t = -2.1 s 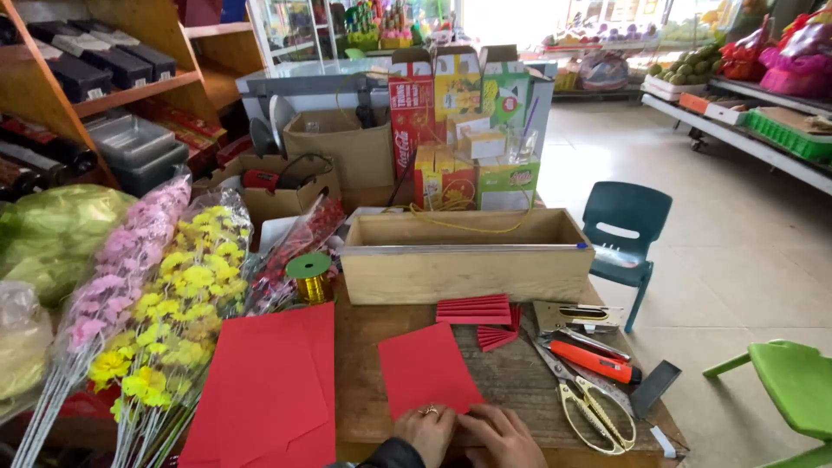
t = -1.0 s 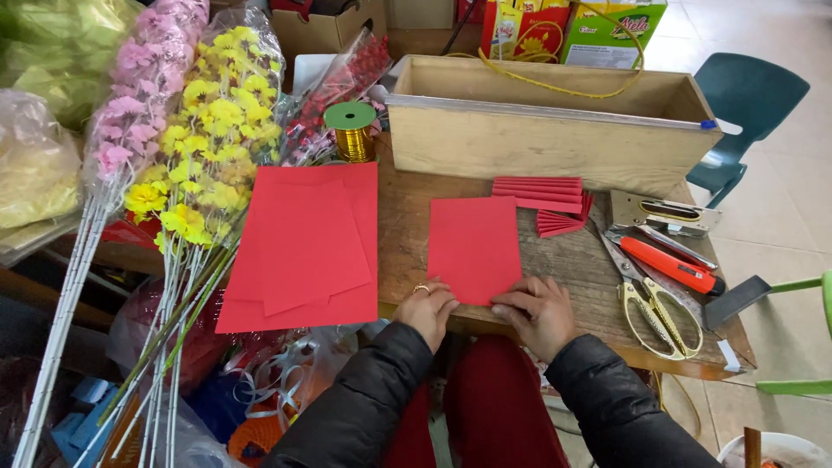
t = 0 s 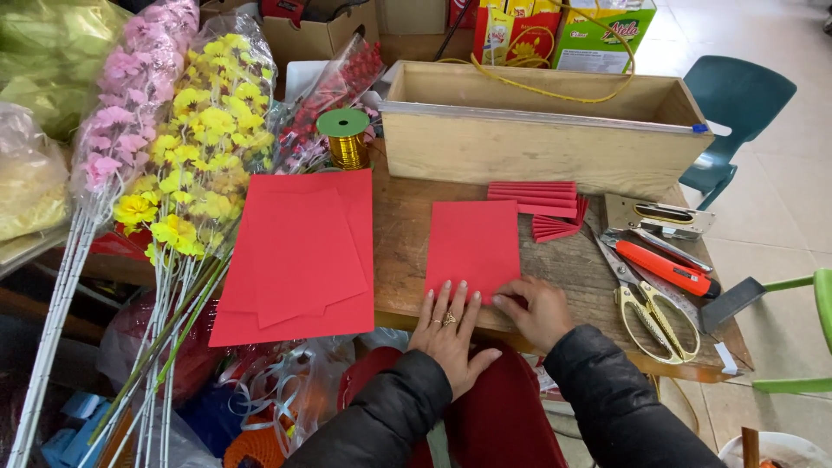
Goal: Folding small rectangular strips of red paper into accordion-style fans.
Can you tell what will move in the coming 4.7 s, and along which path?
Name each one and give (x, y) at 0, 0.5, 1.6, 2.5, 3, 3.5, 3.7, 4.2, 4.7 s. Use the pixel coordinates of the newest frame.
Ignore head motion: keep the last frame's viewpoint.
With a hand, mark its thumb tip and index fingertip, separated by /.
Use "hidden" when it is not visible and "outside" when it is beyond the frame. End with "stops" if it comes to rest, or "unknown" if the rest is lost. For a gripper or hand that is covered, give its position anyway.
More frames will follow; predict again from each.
small red paper sheet: (473, 251) (473, 249) (473, 249) (473, 254) (474, 279) (479, 233) (462, 254) stops
left hand: (497, 351)/(478, 293) (490, 349)/(478, 294) (488, 349)/(476, 293) (473, 355)/(445, 294) (435, 344)/(438, 339) (448, 367)/(446, 354) (439, 337)/(426, 320) (452, 306)/(454, 306) (459, 299)/(453, 295)
right hand: (495, 299)/(496, 298) (480, 344)/(489, 301) (477, 335)/(483, 297) (519, 338)/(519, 306) (515, 374)/(518, 357) (550, 289)/(523, 255) (501, 318)/(483, 288) (496, 308)/(488, 302) (500, 295)/(497, 291)

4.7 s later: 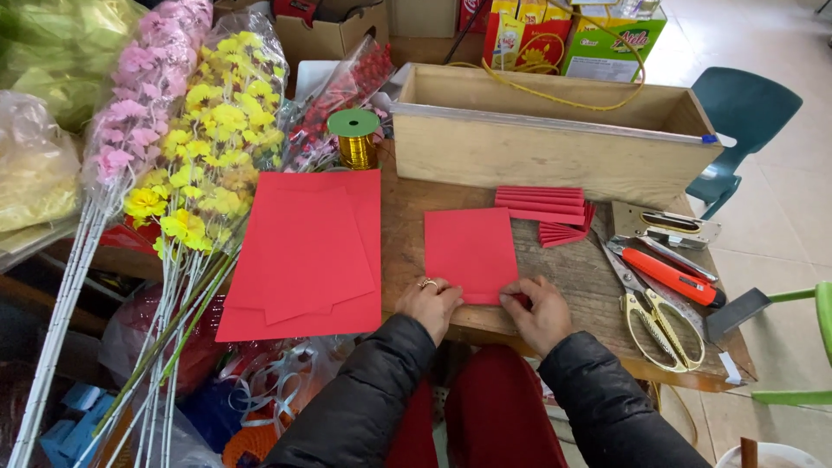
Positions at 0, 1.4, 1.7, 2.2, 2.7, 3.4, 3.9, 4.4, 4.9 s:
left hand: (465, 299)/(458, 296) (488, 351)/(480, 297) (488, 354)/(481, 299) (462, 342)/(455, 299) (461, 337)/(456, 298) (454, 337)/(454, 296) (471, 341)/(455, 296) (535, 345)/(516, 300) (449, 328)/(431, 284)
right hand: (506, 297)/(503, 292) (492, 323)/(489, 298) (493, 325)/(490, 299) (492, 325)/(489, 299) (484, 325)/(485, 296) (473, 328)/(485, 298) (511, 328)/(523, 300) (508, 338)/(523, 300) (509, 330)/(521, 301)

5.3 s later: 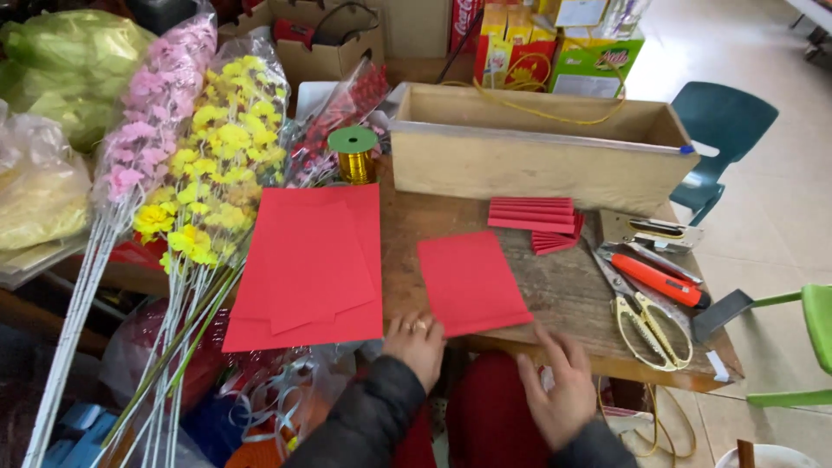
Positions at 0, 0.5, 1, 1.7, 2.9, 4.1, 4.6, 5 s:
small red paper sheet: (471, 283) (500, 253) (476, 275) stops
left hand: (441, 339)/(435, 330) (474, 380)/(460, 350) (465, 323)/(469, 314) (469, 312)/(472, 299) (464, 327)/(474, 310) (463, 317)/(459, 325) (461, 320)/(454, 316) (450, 316)/(451, 312)
right hand: (524, 359)/(537, 327) (528, 317)/(533, 285) (504, 321)/(488, 307) (503, 310)/(500, 304) (501, 318)/(502, 315) (511, 314)/(508, 314) stops

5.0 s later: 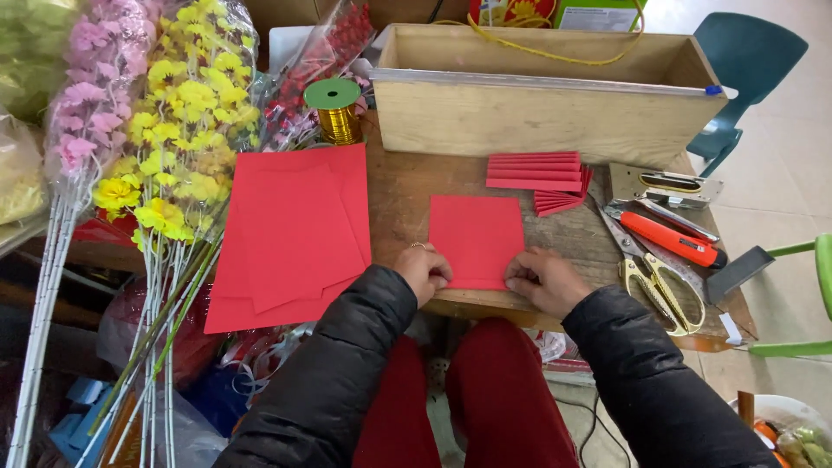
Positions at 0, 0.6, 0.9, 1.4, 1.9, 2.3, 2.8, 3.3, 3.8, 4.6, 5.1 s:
small red paper sheet: (477, 242) (476, 241) (476, 242) (476, 242) (477, 242) (476, 240) (477, 240) (477, 241) (478, 237) (467, 270) (483, 262)
left hand: (448, 283)/(449, 279) (444, 283)/(445, 280) (446, 285)/(446, 280) (446, 286)/(446, 281) (447, 286)/(445, 283) (447, 284)/(445, 282) (448, 284)/(444, 284) (453, 278)/(447, 272) (527, 328)/(518, 279) (456, 317)/(453, 307) (468, 327)/(460, 322)
right hand: (509, 284)/(508, 279) (508, 282)/(507, 277) (509, 283)/(507, 278) (508, 286)/(507, 280) (508, 286)/(510, 281) (495, 295)/(489, 281) (457, 312)/(462, 279) (524, 313)/(523, 281) (526, 322)/(526, 283) unknown

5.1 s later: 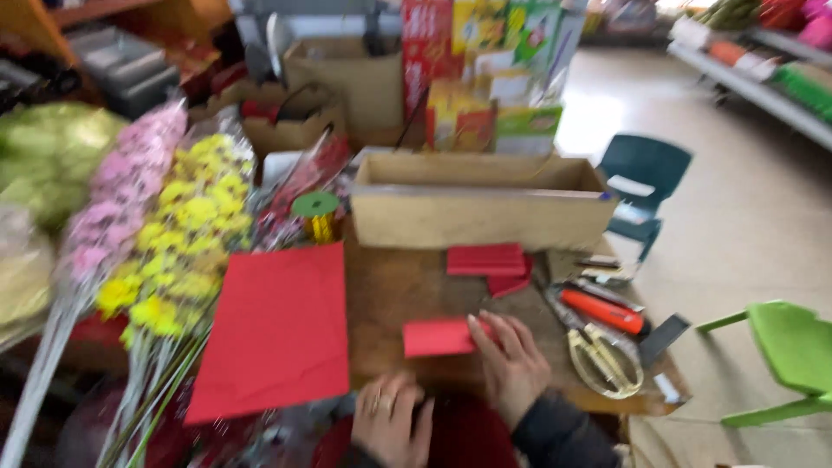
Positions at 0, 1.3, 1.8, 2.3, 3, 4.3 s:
small red paper sheet: (439, 337) (445, 320) (446, 323) (444, 320) (444, 321) (442, 340)
left hand: (430, 396)/(422, 392) (434, 358)/(429, 352) (436, 361)/(430, 356) (440, 369)/(432, 361) (447, 391)/(438, 356) (422, 399)/(420, 390)
right hand: (488, 354)/(472, 325) (469, 348)/(470, 346) (468, 352)/(470, 351) (457, 376)/(453, 352) (485, 379)/(482, 351) (471, 404)/(471, 398)

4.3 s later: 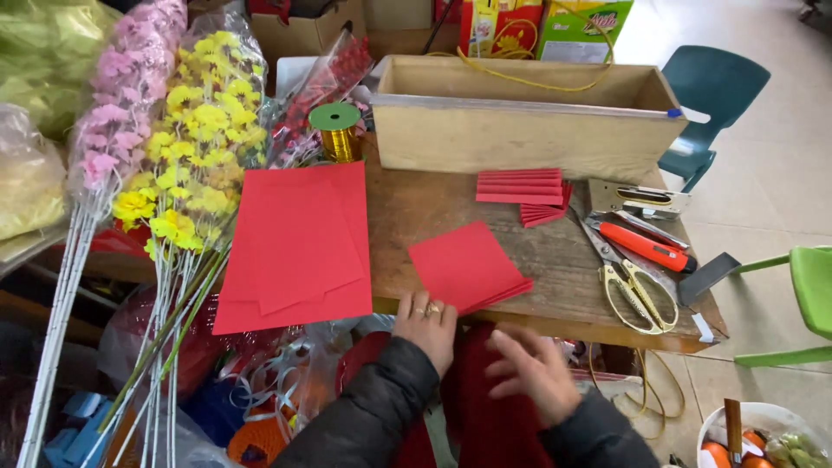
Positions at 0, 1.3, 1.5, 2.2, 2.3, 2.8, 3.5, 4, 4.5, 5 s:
small red paper sheet: (468, 268) (478, 255) stops
left hand: (445, 325)/(443, 316) (467, 296)/(464, 289) (457, 281)/(459, 276) (454, 292)/(452, 283) (456, 292)/(453, 283) (455, 296)/(453, 291) (440, 313)/(432, 287) (455, 295)/(460, 286) (452, 296)/(458, 292) (489, 324)/(468, 284)
right hand: (497, 333)/(496, 327) (509, 300)/(512, 284) (512, 281)/(515, 277) (509, 276)/(510, 272) (509, 278)/(510, 273) (502, 288)/(504, 281) (465, 315)/(462, 278) (478, 314)/(478, 279) (535, 288)/(527, 281) (534, 300)/(525, 283)

